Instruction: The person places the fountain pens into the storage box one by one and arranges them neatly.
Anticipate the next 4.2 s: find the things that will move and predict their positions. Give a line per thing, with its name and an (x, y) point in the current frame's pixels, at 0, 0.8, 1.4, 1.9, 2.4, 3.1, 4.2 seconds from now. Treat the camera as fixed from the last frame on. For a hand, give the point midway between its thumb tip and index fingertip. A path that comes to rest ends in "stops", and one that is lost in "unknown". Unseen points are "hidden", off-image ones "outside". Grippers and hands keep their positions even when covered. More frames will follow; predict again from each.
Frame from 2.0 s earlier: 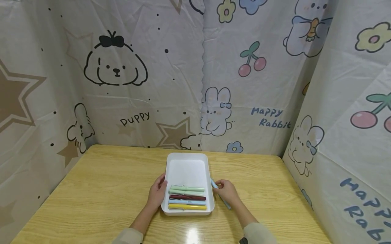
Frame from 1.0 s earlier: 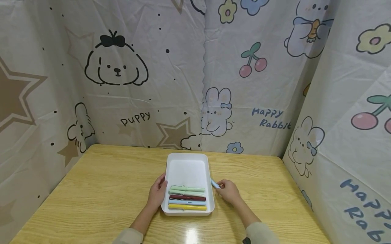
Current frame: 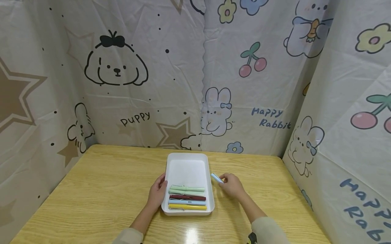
light blue fountain pen: (224, 184) (222, 180) (219, 179) (217, 179) (214, 178) (212, 178) (209, 177)
right hand: (218, 180) (216, 176) (214, 175) (212, 175) (209, 175) (207, 175) (204, 175)

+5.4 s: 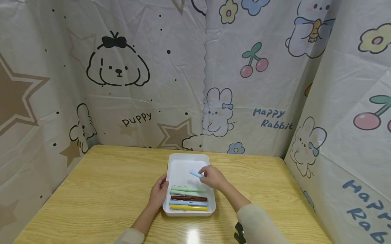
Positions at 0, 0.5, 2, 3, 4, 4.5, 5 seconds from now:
light blue fountain pen: (204, 178) (200, 179) (189, 182) stops
right hand: (199, 176) (195, 176) (184, 180) stops

